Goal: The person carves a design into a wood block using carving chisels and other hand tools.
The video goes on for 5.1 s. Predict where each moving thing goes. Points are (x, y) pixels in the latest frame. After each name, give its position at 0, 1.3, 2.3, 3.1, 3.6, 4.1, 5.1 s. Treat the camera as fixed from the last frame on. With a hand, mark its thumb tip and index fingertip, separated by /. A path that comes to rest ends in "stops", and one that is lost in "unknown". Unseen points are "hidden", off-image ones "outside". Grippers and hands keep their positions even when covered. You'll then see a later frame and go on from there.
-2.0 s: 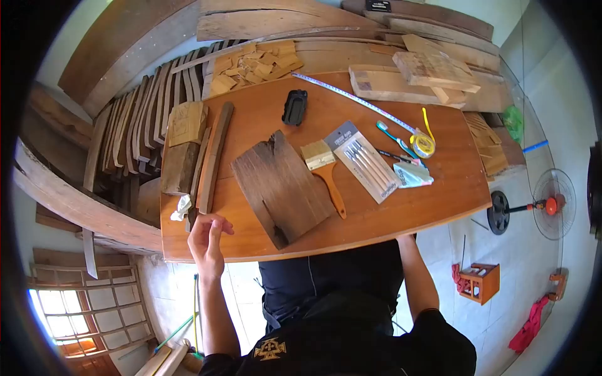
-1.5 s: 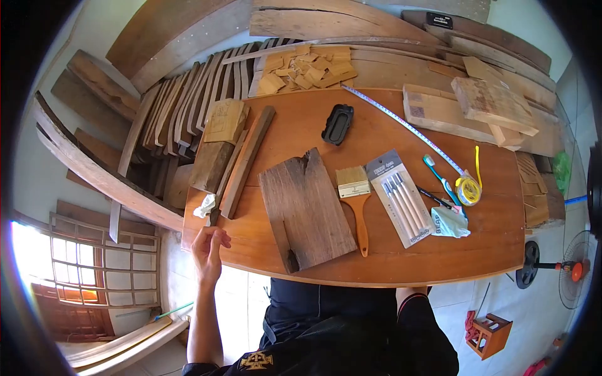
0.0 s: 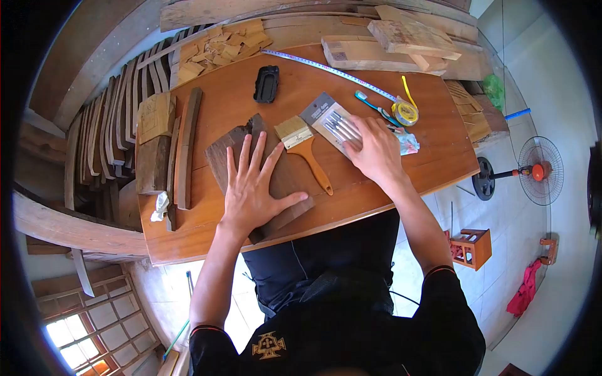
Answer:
clear plastic chisel package with card backing: (336, 126) (272, 123) (282, 116) (283, 110) (294, 104) (291, 106) (248, 102)
set of wooden-handled carving chisels: (343, 129) hidden hidden (263, 113) (260, 105) stops
left hand: (305, 196)/(278, 142) (234, 115)/(232, 105) (268, 143)/(262, 141) (214, 112)/(219, 106) (202, 113)/(208, 107) (202, 113)/(209, 108) (207, 113)/(211, 102)
right hand: (349, 144)/(354, 117) (281, 141)/(281, 122) (271, 135)/(291, 134) (347, 110)/(328, 109) (395, 109)/(381, 107) (380, 121)/(376, 118) (251, 121)/(258, 94)

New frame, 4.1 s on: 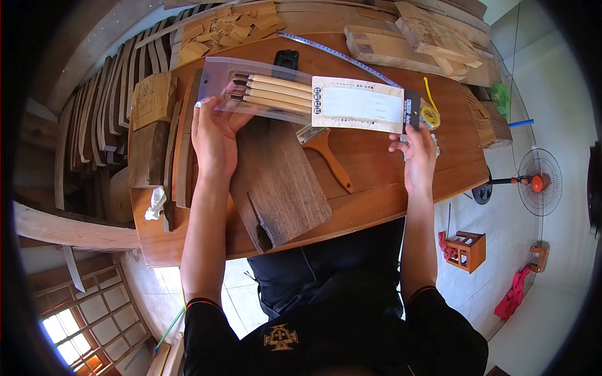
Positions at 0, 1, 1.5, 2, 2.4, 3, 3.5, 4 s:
clear plastic chisel package with card backing: (312, 98) (260, 90) (253, 79) (245, 79) (248, 79) (247, 83) (248, 82) (286, 78)
set of wooden-handled carving chisels: (275, 94) (274, 94) (280, 95) (275, 89) (276, 89) (275, 93) (281, 97) (298, 101)
left hand: (212, 97)/(221, 92) (219, 98)/(225, 85) (219, 96)/(226, 84) (218, 97)/(220, 84) (219, 97)/(221, 78) (215, 97)/(218, 81) (222, 98)/(228, 82) (273, 103)/(273, 98)
right hand: (409, 125)/(403, 120) (273, 112)/(284, 80) (270, 110)/(286, 79) (267, 107)/(283, 77) (270, 107)/(285, 77) (269, 109)/(286, 83) (276, 115)/(292, 78) (288, 117)/(302, 79)

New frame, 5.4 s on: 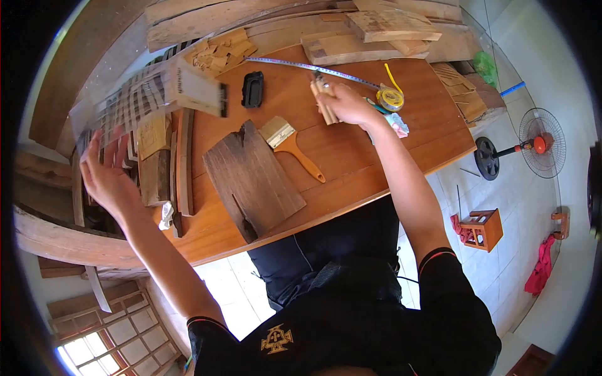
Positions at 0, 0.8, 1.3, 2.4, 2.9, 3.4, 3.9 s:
clear plastic chisel package with card backing: (155, 96) (174, 98) (203, 115) (470, 109) hidden hidden hidden
set of wooden-handled carving chisels: (324, 100) (298, 117) hidden (299, 113) stops
left hand: (91, 143)/(97, 139) (79, 151)/(89, 135) (95, 126)/(100, 117) (223, 195)/(221, 188) (233, 199)/(217, 190) (245, 197)/(219, 185) (235, 211)/(212, 196)
right hand: (317, 96)/(320, 100) (294, 107)/(297, 91) (314, 136)/(310, 129) (486, 135)/(483, 130) (452, 102)/(448, 103) (449, 90)/(453, 85) (412, 70)/(409, 61)

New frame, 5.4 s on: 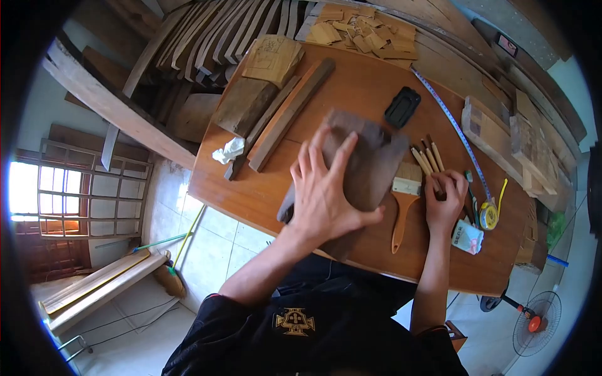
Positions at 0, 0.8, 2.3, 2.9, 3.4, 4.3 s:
pale-handled carving chisel: (436, 156) (440, 159) (465, 176) (464, 218) (468, 237) (448, 212)
dark cracked wooden board: (353, 179) (245, 107) (239, 107) stops
light wood block with flower design: (273, 60) (273, 60) (364, 174) (369, 210) (353, 207) (356, 202)
orange-handled paintbrush: (404, 199) (404, 199) (404, 199) (404, 199) (422, 236) (355, 127)
left hand: (372, 207)/(355, 134) (257, 119)/(247, 71) (347, 211)/(386, 144) (364, 232)/(395, 195) (415, 223)/(426, 225) (347, 174)/(343, 163)
right hand: (430, 179)/(436, 176) (452, 178)/(453, 175) (467, 195)/(480, 191) (465, 247)/(479, 245) (473, 265)/(483, 259) (473, 216)/(465, 206)

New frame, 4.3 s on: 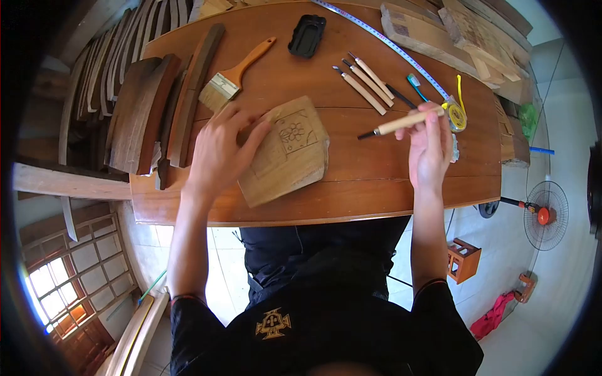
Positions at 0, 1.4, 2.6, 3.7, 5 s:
pale-handled carving chisel: (403, 123) (211, 181) (300, 71) (302, 71) (309, 74)
light wood block with flower design: (284, 150) (308, 174) (318, 167) (316, 153) (316, 153)
long brown wooden stick: (193, 94) (196, 100) (351, 123) (395, 87) (403, 64)
left hand: (264, 125)/(255, 117) (217, 194)/(222, 181) (302, 81)/(305, 79) (303, 82)/(305, 75) (312, 82)/(310, 76)
right hand: (434, 114)/(420, 107) (188, 115)/(194, 103) (323, 217)/(377, 142) (388, 109)/(394, 91) (388, 60)/(389, 46)

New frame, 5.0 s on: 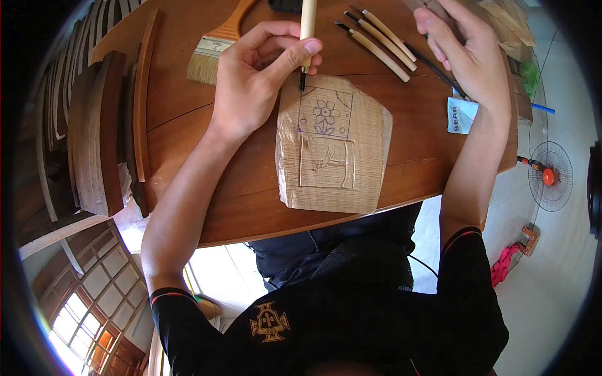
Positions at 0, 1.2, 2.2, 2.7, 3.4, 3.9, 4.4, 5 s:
pale-handled carving chisel: (308, 33) (310, 40) (313, 43) (312, 45) stops
long brown wooden stick: (437, 21) (428, 23) (434, 27) (416, 25) (412, 27) (413, 30) (413, 30) (402, 30)
left hand: (315, 45)/(309, 36) (316, 54)/(311, 40) (320, 57)/(311, 45) (320, 59)/(308, 50) (319, 60)/(306, 55) (322, 61)/(307, 59) (321, 62)/(309, 57) (317, 66)/(306, 60)
right hand: (422, 14)/outside (421, 22)/(419, 20) (412, 17)/(408, 19) (408, 27)/(412, 30) (414, 32)/(416, 32) (425, 36)/(418, 14) (426, 49)/(419, 23) (419, 54)/(412, 30)

